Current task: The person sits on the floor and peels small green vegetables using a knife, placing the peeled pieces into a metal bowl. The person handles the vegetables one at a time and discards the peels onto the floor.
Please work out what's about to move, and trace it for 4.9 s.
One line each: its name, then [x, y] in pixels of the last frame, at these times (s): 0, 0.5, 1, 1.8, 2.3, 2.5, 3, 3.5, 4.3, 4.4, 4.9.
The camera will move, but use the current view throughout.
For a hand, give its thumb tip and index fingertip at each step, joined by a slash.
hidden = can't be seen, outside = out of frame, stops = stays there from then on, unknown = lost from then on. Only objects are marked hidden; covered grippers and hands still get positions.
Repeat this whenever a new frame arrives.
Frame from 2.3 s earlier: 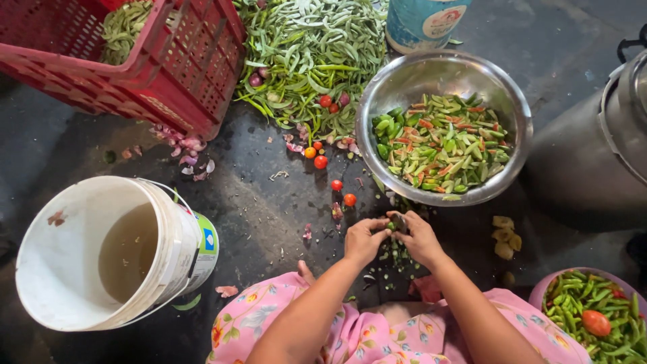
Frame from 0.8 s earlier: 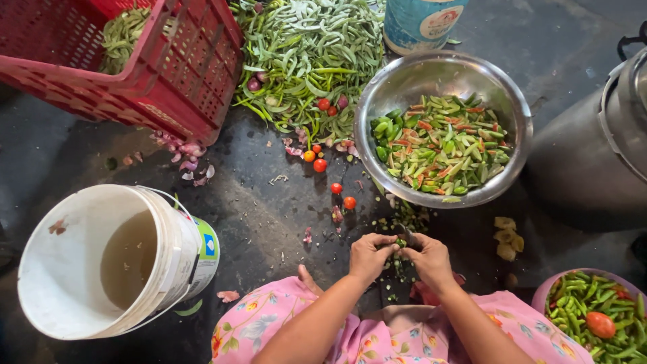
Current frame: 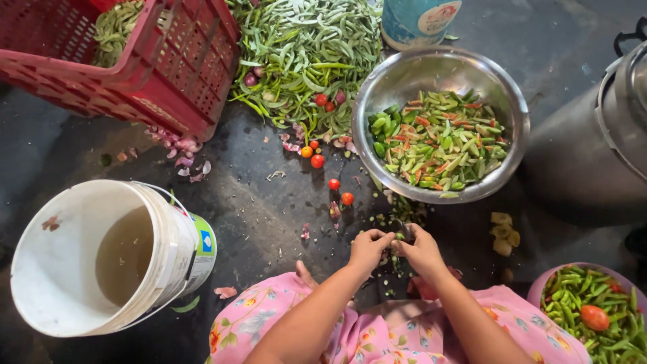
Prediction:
small green gourd: [398, 237] [415, 251] hidden hidden hidden hidden hidden hidden hidden hidden hidden
small green gourd: hidden hidden [394, 237] [394, 236] [389, 229] [384, 230] [381, 236] [377, 235] stops
left hand: [391, 234]/[391, 241] [388, 241]/[396, 242] [394, 244]/[390, 239] [389, 242]/[390, 229] [385, 235]/[385, 227] [381, 233]/[382, 231] [392, 239]/[391, 231] [385, 238]/[384, 232] [389, 235]/[389, 231] [387, 235]/[387, 232] [385, 236]/[381, 234]
right hand: [392, 243]/[395, 234] [407, 249]/[406, 241] [437, 213]/[440, 198] [398, 245]/[395, 235] [394, 240]/[391, 230] [389, 238]/[389, 229] [392, 239]/[395, 231] [392, 241]/[393, 233] [400, 238]/[397, 229] [398, 237]/[395, 230] [393, 236]/[391, 237]

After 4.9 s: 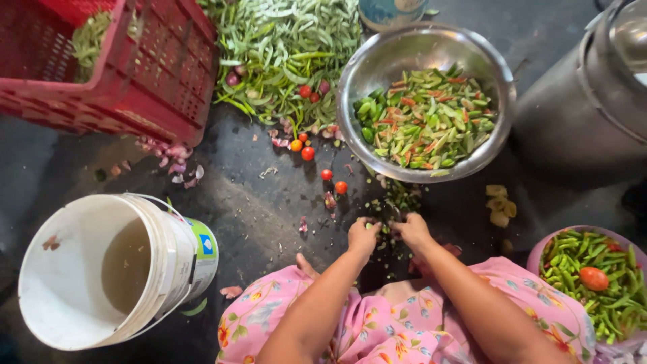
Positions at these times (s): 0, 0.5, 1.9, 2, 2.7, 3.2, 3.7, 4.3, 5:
small knife: [396, 212] [393, 198] [380, 214] [380, 214] [380, 214] [377, 218] [383, 219] [376, 215] [381, 213]
small green gourd: [369, 225] [375, 206] [366, 231] [368, 231] [374, 222] [372, 222] [372, 224] [372, 219] [407, 231]
left hand: [379, 223]/[376, 222] [385, 205]/[384, 201] [369, 237]/[373, 232] [375, 239]/[375, 233] [371, 225]/[369, 216] [366, 225]/[366, 216] [368, 227]/[367, 223] [368, 221]/[369, 218] [378, 229]/[384, 224]
right hand: [388, 221]/[386, 223] [394, 202]/[393, 197] [387, 220]/[385, 224] [381, 236]/[379, 226] [381, 233]/[381, 227] [383, 226]/[379, 223] [378, 226]/[376, 223] [380, 220]/[376, 214] [395, 231]/[395, 227]

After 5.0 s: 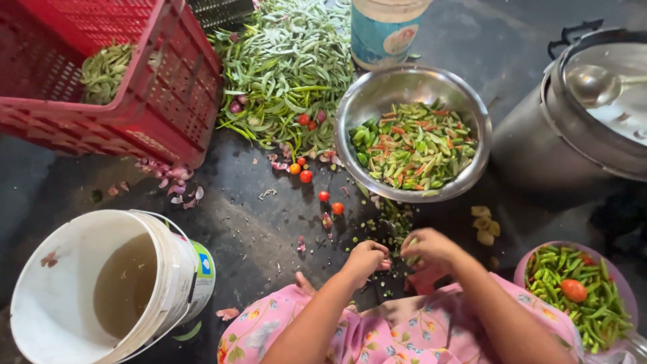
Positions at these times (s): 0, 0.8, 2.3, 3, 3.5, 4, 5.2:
small green gourd: hidden [389, 241] [383, 242] [379, 251] [401, 259] hidden hidden
left hand: [384, 253]/[389, 248] [387, 245]/[385, 235] [380, 246]/[381, 237] [375, 249]/[374, 247] [389, 258]/[387, 248] [383, 250]/[381, 238] [379, 241]/[377, 233]
right hand: [401, 254]/[401, 250] [393, 247]/[392, 239] [388, 249]/[387, 240] [385, 252]/[383, 245] [395, 253]/[389, 250] [448, 172]/[454, 152] [394, 238]/[391, 233]

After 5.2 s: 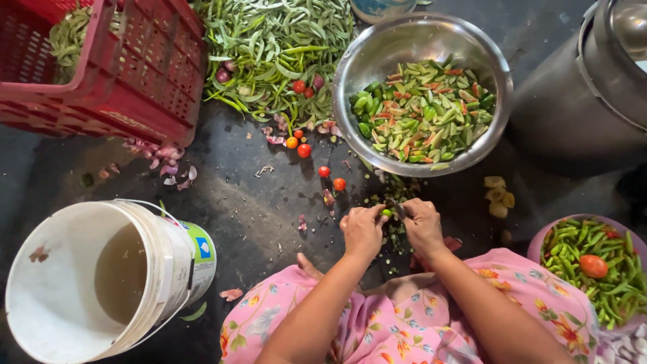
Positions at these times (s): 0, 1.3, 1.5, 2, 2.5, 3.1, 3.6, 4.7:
small knife: [397, 209] [391, 214] [390, 214] [385, 213] [398, 209] [384, 216] hidden [387, 217]
small green gourd: [386, 213] [385, 220] [383, 219] [375, 217] [389, 208] [364, 222] [381, 212] [384, 223]
right hand: [402, 216]/[399, 210] [389, 227]/[387, 220] [387, 225]/[386, 216] [386, 220]/[389, 208] [393, 214]/[392, 208] [386, 224]/[385, 217] [395, 219]/[394, 212] [392, 225]/[388, 219]

